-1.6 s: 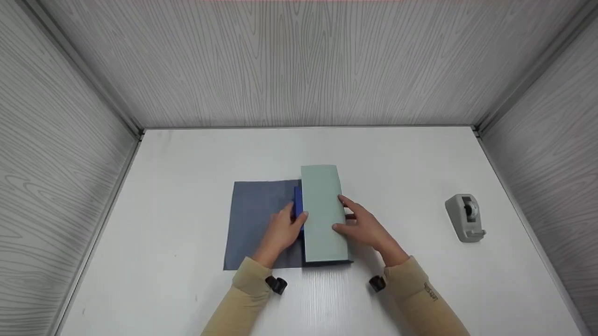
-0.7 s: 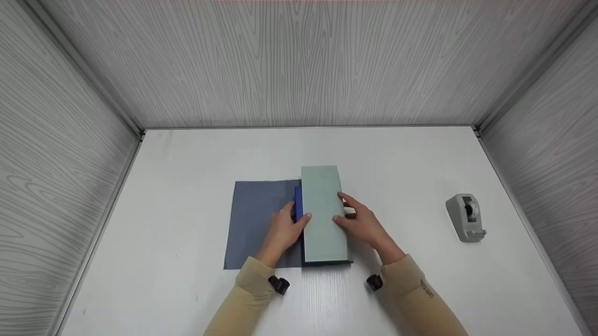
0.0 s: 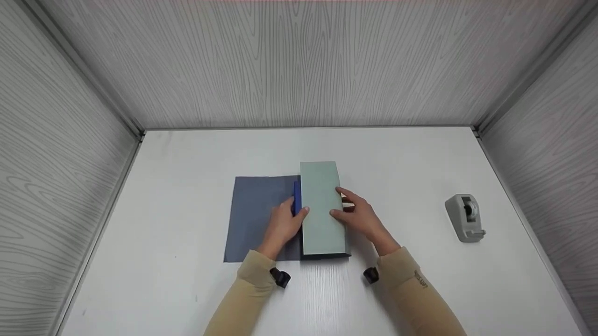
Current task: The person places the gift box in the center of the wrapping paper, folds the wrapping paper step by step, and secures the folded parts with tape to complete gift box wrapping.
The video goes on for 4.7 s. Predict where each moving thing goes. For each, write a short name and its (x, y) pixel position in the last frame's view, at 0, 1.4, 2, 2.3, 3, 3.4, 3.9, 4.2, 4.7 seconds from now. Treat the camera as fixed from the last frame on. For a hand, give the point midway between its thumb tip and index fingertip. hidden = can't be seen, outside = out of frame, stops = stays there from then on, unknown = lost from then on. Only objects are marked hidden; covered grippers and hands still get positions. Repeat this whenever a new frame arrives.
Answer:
left hand: (300, 197) (296, 197) (268, 210) (238, 222) (223, 241) (226, 238) (227, 237) (224, 229) (230, 215)

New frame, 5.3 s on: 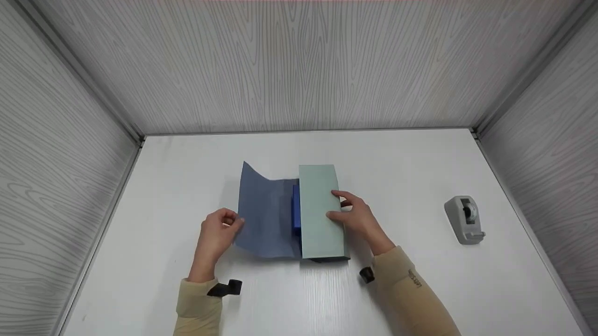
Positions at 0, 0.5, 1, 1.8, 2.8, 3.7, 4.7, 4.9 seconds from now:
left hand: (238, 215) (253, 224) (282, 220) (300, 219) (317, 222) (283, 251) (274, 252) (275, 251)

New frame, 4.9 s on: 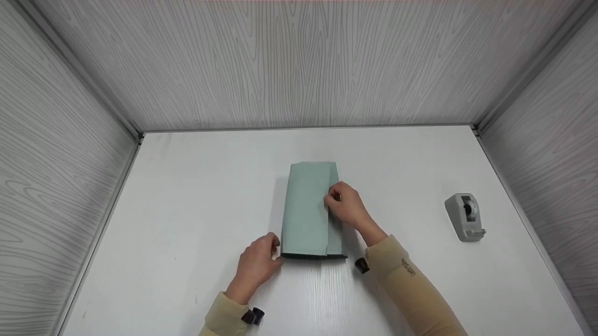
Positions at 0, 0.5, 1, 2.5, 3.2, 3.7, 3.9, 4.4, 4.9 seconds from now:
left hand: (275, 248) (278, 220) (301, 211) (305, 208) (307, 211) stops
right hand: (325, 194) (330, 190) (333, 189) (334, 198) (334, 200) (334, 201) (334, 201) (335, 201) (330, 194)

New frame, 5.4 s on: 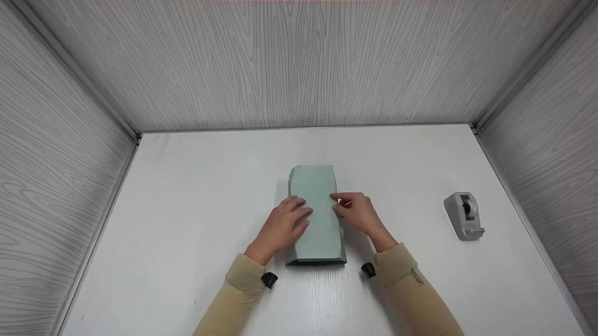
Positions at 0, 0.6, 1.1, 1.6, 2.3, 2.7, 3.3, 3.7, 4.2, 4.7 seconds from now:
right hand: (328, 196) (325, 199) (325, 197) (325, 199) (326, 200) (327, 202) (378, 199) (431, 198) (469, 206) (473, 217)

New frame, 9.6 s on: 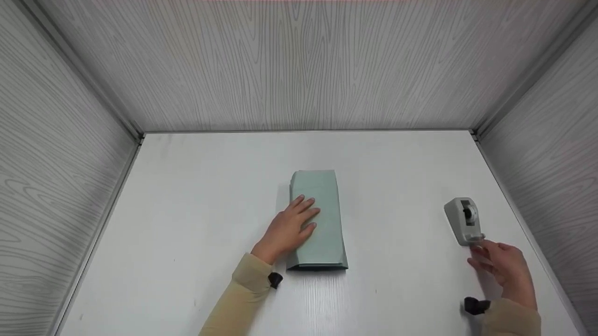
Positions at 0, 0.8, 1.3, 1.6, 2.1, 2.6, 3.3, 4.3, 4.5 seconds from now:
piece of clear tape: (478, 240) (479, 239) (480, 236) (448, 225) (389, 205) (348, 203) (334, 201) (334, 207) (334, 207)
right hand: (474, 239) (478, 243) (477, 239) (443, 227) (380, 211) (345, 208) (333, 202) (335, 206) (336, 207)

